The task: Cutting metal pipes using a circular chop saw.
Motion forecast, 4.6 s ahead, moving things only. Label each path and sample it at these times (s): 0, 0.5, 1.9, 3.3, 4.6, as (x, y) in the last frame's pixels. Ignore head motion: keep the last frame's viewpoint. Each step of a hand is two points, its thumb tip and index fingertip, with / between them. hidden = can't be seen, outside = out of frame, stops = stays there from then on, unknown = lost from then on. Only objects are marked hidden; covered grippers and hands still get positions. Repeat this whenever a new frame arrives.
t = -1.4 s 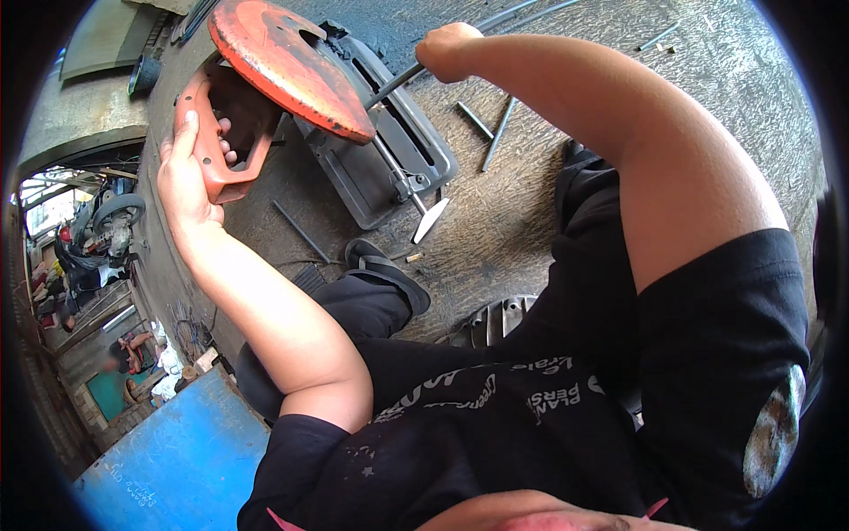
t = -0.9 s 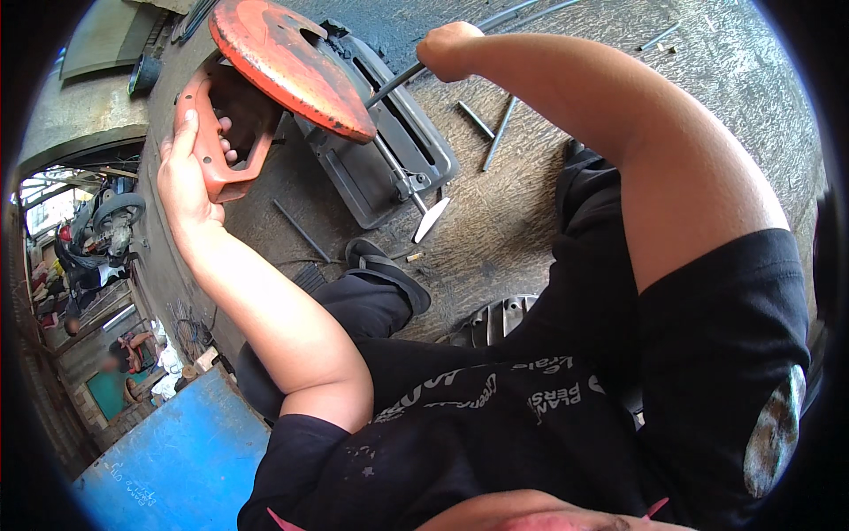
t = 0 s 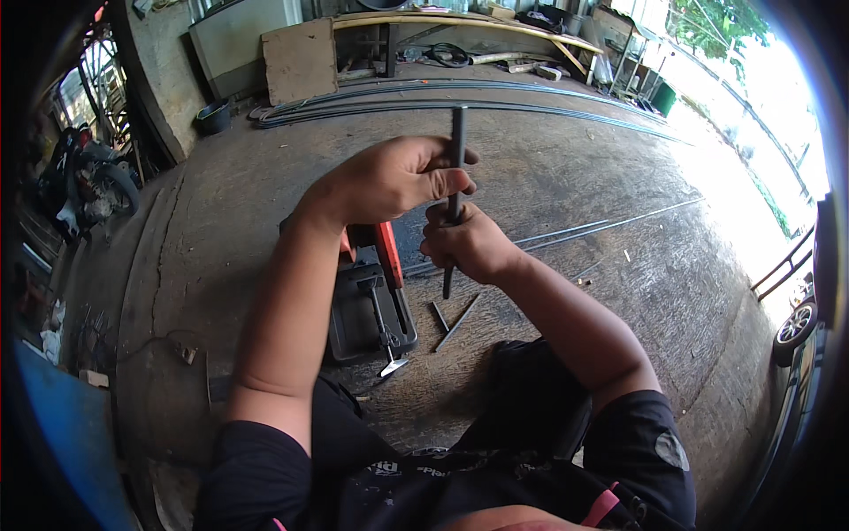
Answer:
short gray metal pipe: (455, 199) (432, 222) (426, 241) (421, 255) (405, 222)
left hand: (456, 177)/(461, 163) (439, 234)/(436, 222) (454, 253)/(416, 247) (429, 249)/(422, 171) (383, 203)/(354, 136)
right hand: (424, 241)/(441, 242) (391, 305)/(403, 297) (383, 321)/(376, 312) (388, 324)/(374, 311) (397, 263)/(413, 257)

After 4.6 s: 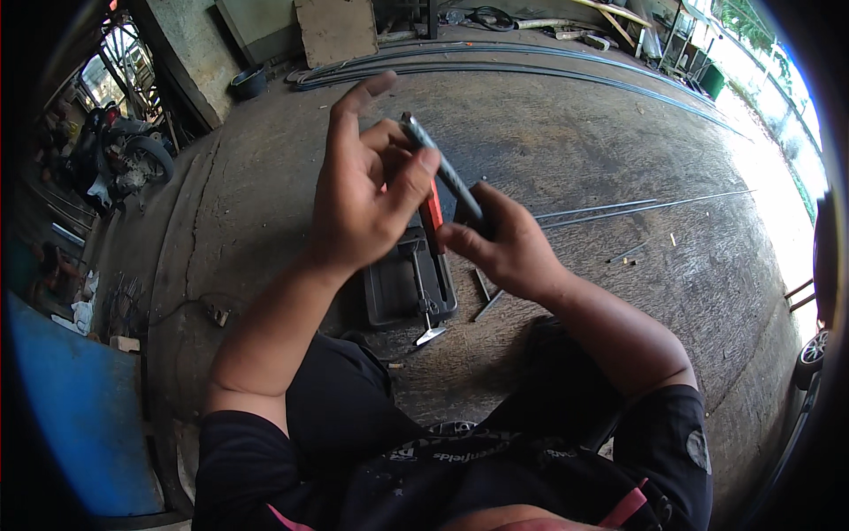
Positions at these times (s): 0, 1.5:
short gray metal pipe: (454, 183) (457, 232)
orange circular chop saw: (428, 212) (405, 185)
left hand: (429, 160)/(395, 84) (368, 153)/(365, 169)
right hand: (442, 229)/(460, 223) (487, 236)/(484, 235)

